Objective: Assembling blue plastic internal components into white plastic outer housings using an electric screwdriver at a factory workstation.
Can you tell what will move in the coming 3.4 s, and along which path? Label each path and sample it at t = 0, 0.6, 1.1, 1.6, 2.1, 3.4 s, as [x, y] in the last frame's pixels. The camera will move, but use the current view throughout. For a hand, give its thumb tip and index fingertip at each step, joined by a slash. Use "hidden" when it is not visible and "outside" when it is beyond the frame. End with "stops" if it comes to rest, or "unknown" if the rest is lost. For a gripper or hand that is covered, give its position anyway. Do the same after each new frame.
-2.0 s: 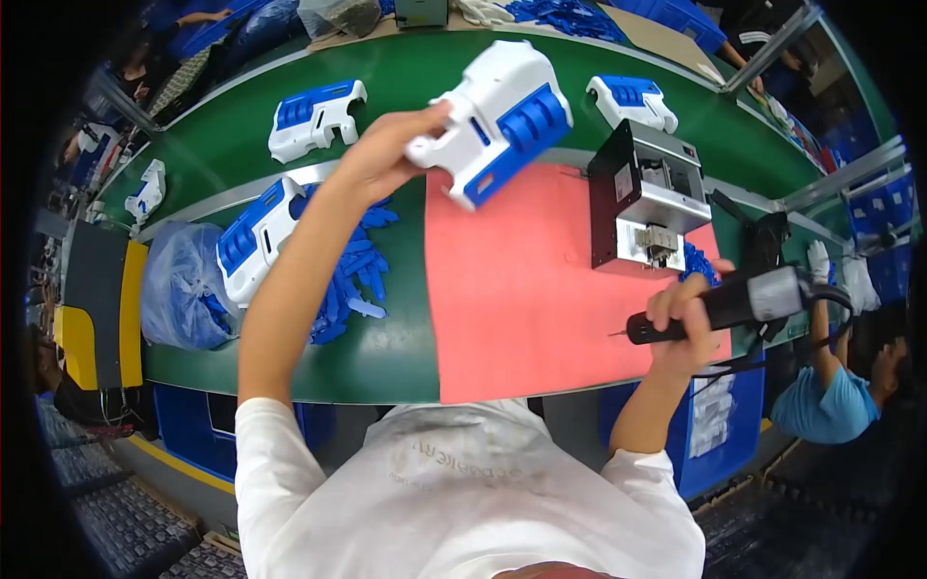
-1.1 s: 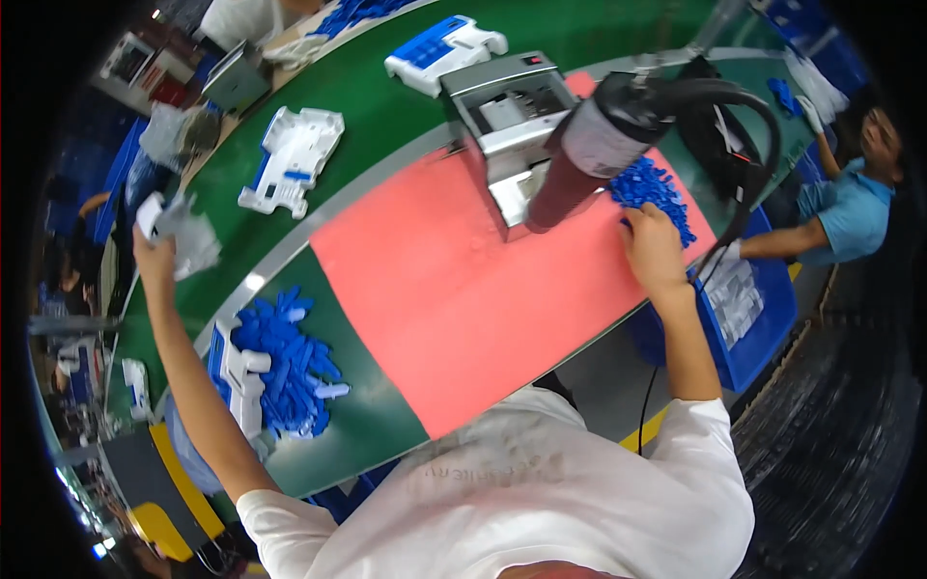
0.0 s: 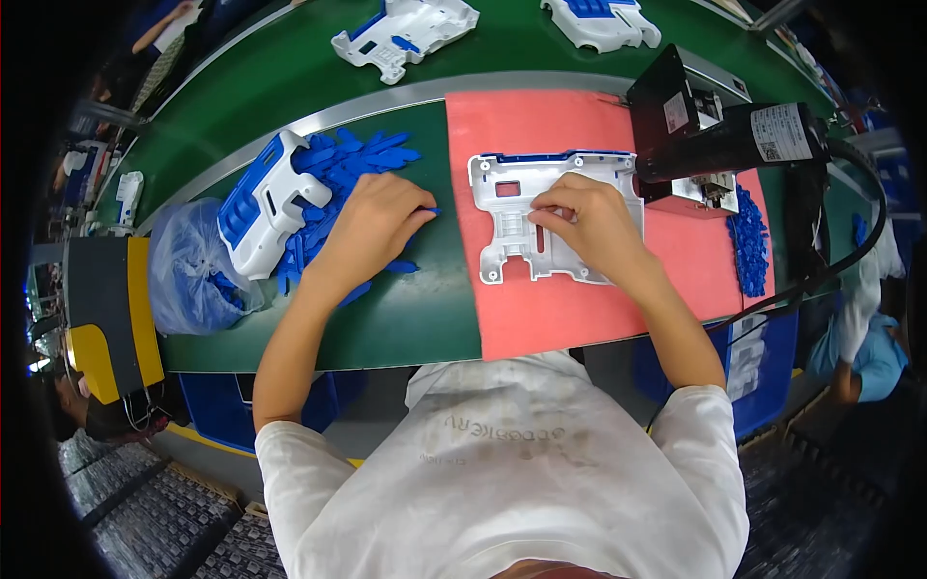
black electric screwdriver: [729, 143] [729, 143] [729, 143] [729, 143] [775, 177] [650, 143]
flat blue plastic strip: [433, 211] [537, 209] [540, 236] [538, 234] [537, 235] [553, 221]
left hand: [423, 217]/[427, 203] [527, 206]/[543, 187] [510, 285]/[522, 239] [514, 300]/[534, 250] [516, 297]/[534, 248] [532, 270]/[550, 232]
right hand: [541, 216]/[540, 206] [549, 197]/[540, 177] [540, 234]/[537, 215] [540, 227]/[538, 210] [705, 161]/[761, 142] [583, 134]/[648, 84]

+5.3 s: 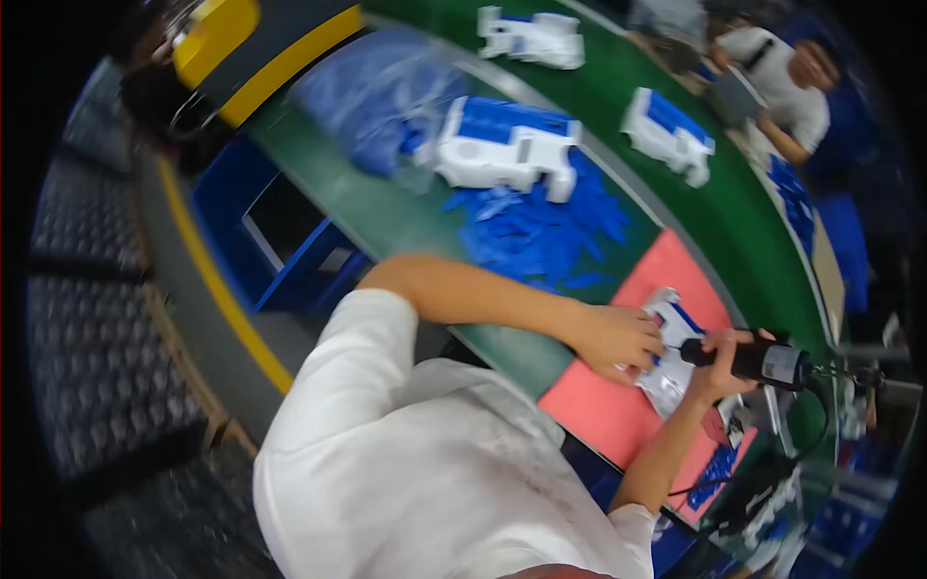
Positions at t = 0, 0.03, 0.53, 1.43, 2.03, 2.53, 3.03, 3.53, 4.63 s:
white and blue plastic housing: [668, 135] [668, 135] [656, 122] [544, 339] [527, 371] [479, 351] [358, 353] [365, 294] hidden
black electric screwdriver: [746, 359] [751, 368] [747, 437] [770, 406] [770, 406] [770, 406] [770, 406] [770, 406] [782, 448]
large blue plastic bin: [272, 232] [272, 232] [272, 232] [272, 232] [275, 233] [305, 270] [326, 303] stops
left hand: [624, 386]/[646, 371] [621, 385]/[646, 368] [659, 150]/[669, 90] [586, 424]/[670, 393] [323, 253]/[315, 241] [359, 339]/[353, 329] [309, 352]/[324, 331] [363, 316]/[364, 310] [570, 406]/[595, 386]
right hand: [730, 339]/[767, 334] [735, 339]/[773, 337] [730, 408]/[766, 411] [585, 411]/[598, 355] [586, 403]/[592, 370] [525, 390]/[531, 357] [380, 369]/[382, 343] [457, 391]/[455, 369] [788, 431]/[796, 451]

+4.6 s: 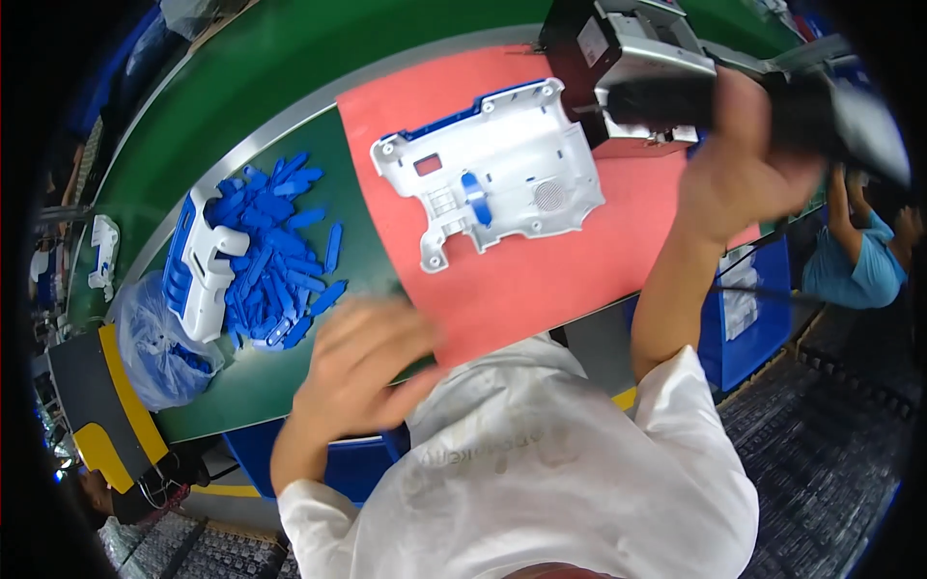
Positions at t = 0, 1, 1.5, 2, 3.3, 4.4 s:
black electric screwdriver: [753, 113] [620, 71] [559, 124] [557, 146] [777, 161] [540, 155]
left hand: [441, 373]/[430, 335] [479, 254]/[488, 219] [479, 254]/[490, 219] [480, 255]/[489, 220] [479, 261]/[486, 184] [482, 254]/[478, 192]
right hand: [730, 74]/[777, 86] [546, 81]/outside [509, 122]/[571, 52] [505, 144]/[542, 81] [744, 129]/[799, 89] [476, 160]/[480, 111]

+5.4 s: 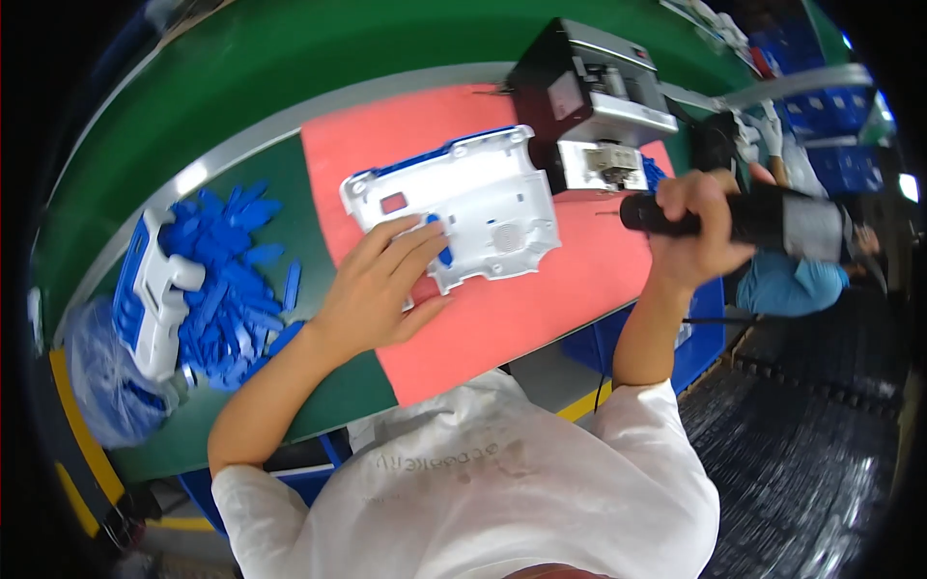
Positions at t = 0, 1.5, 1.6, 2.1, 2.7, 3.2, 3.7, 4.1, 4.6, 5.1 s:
white and blue plastic housing: [154, 294] [154, 294] [154, 294] [170, 282] [224, 553] [309, 457] [297, 459] [312, 458] [324, 454] [321, 457]
black electric screwdriver: [739, 221] [576, 293] [582, 242] [686, 221] [676, 213] [672, 214] [668, 220] [650, 227] [651, 211] [649, 194]
left hand: [435, 298]/[444, 239] [445, 295]/[448, 248] [441, 297]/[440, 244] [196, 279]/[163, 184] [221, 563]/[162, 553] [297, 455]/[271, 461] [301, 451]/[283, 483] [322, 453]/[297, 466] [340, 470]/[328, 464] [334, 449]/[326, 446]
right hand: [707, 182]/[749, 155] [475, 274]/[529, 239] [515, 238]/[551, 170] [681, 199]/[708, 155] [680, 192]/[705, 147] [667, 193]/[687, 148] [615, 213]/[661, 150] [670, 213]/[679, 173] [680, 194]/[689, 168] [676, 184]/[690, 146]

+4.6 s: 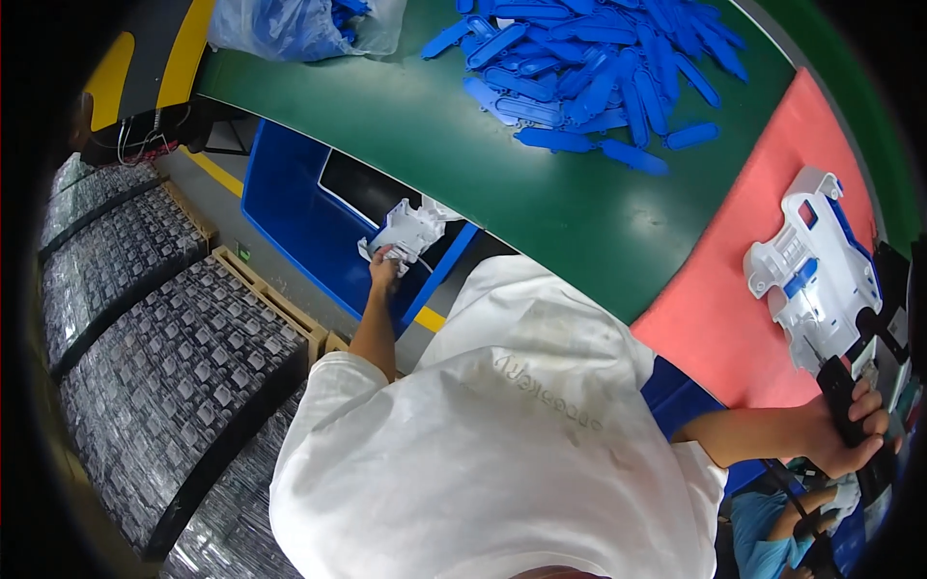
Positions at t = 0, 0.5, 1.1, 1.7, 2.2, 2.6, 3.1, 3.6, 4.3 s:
white and blue plastic housing: [439, 211] [439, 211] [459, 188] [458, 183] hidden hidden hidden hidden hidden
white and blue plastic housing: [401, 236] [398, 237] [399, 237] [430, 238] [407, 241] [407, 241] hidden hidden hidden
black electric screwdriver: [857, 427] [871, 421] [878, 422] [879, 423] [867, 448] [880, 458] [885, 456] [897, 395] [894, 399]
left hand: [398, 261]/[393, 246] [415, 241]/[409, 231] [440, 179]/[443, 164] [416, 242]/[402, 221] [420, 190]/[416, 174] [445, 180]/[448, 164] [392, 306]/[385, 305] unknown

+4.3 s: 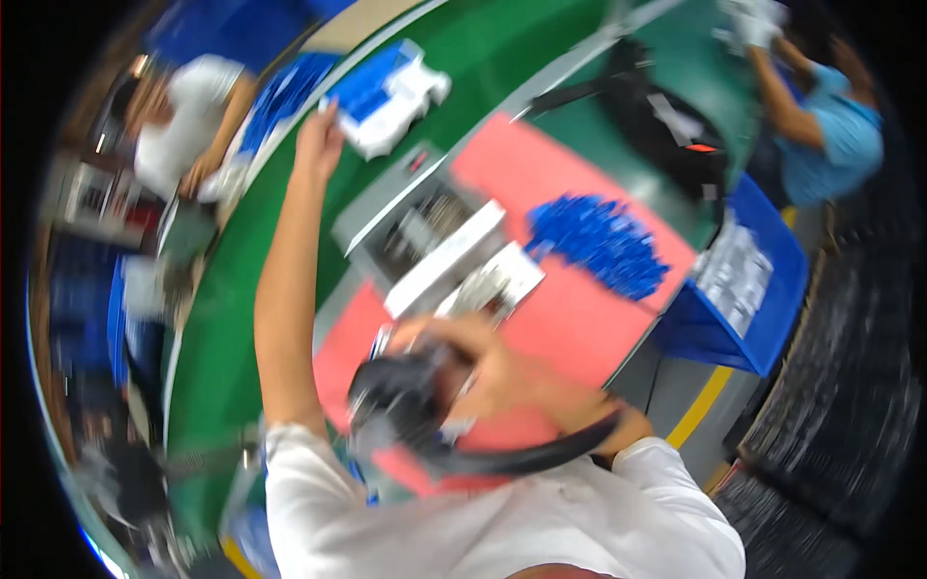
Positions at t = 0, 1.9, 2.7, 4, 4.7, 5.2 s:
white and blue plastic housing: [385, 98] [372, 515] [430, 439] [415, 461] stops
black electric screwdriver: [406, 394] [401, 375] stops
flat blue plastic strip: hidden hidden [375, 507] [412, 483] [411, 473] [404, 486]
left hand: [341, 99]/[333, 112] [324, 483]/[333, 466] [384, 514]/[369, 504] [429, 477]/[412, 475] [424, 473]/[413, 467] [425, 479]/[414, 475]
right hand: [422, 411]/[407, 330] [365, 485]/[330, 429] [492, 432]/[486, 370] [459, 464]/[445, 460] [439, 456]/[418, 455] [412, 480]/[394, 475]

